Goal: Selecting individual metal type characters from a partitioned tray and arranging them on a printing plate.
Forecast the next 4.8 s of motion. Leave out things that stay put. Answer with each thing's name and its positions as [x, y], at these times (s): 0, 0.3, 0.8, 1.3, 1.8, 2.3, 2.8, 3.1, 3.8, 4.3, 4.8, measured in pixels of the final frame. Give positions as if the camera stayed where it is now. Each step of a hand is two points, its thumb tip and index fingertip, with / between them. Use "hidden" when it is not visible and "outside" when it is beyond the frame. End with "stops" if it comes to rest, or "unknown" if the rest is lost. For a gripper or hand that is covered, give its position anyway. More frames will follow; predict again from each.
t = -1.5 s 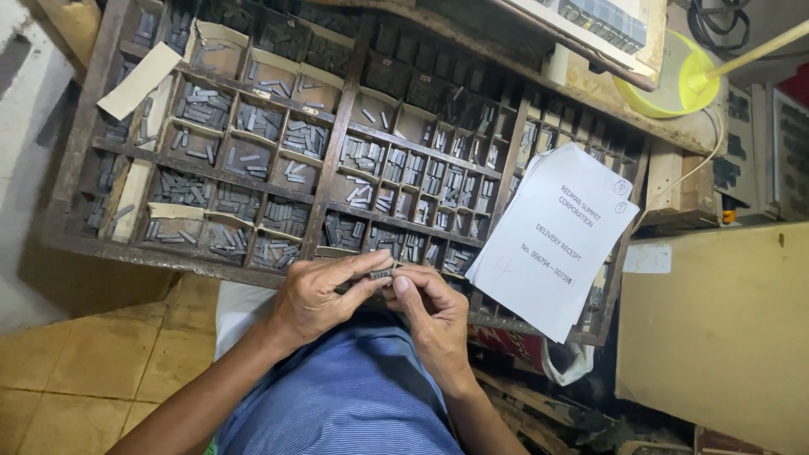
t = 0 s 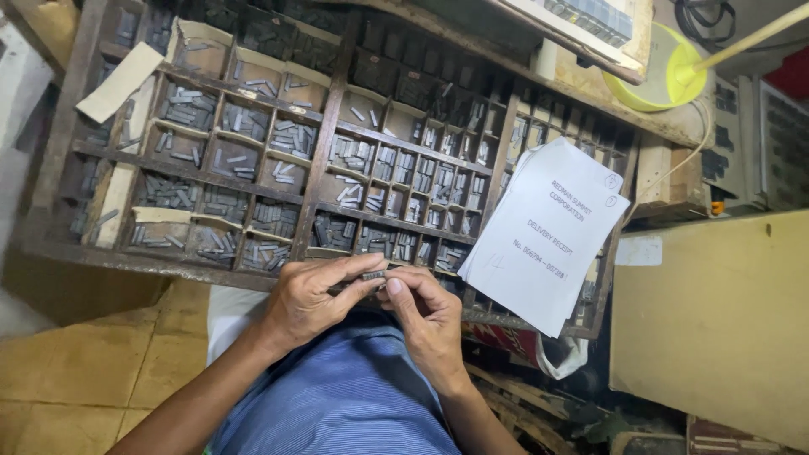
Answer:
short row of metal type: [374, 276] [377, 278] [386, 276] [389, 280] [396, 286] [407, 290] [415, 234] outside outside outside outside
left hand: [377, 285]/[378, 254] [364, 289]/[374, 272] [355, 285]/[374, 252] [355, 283]/[378, 247] [392, 293]/[399, 248] [375, 288]/[405, 263] [373, 267]/[362, 193] [301, 234]/[282, 186] [302, 233]/[289, 192] [302, 232]/[297, 197] [302, 232]/[297, 198]
right hand: [392, 284]/[380, 277] [394, 286]/[387, 278] [393, 287]/[403, 265] [401, 292]/[416, 266] [416, 296]/[423, 274] [400, 300]/[413, 270] [412, 241]/[418, 232] outside outside outside outside

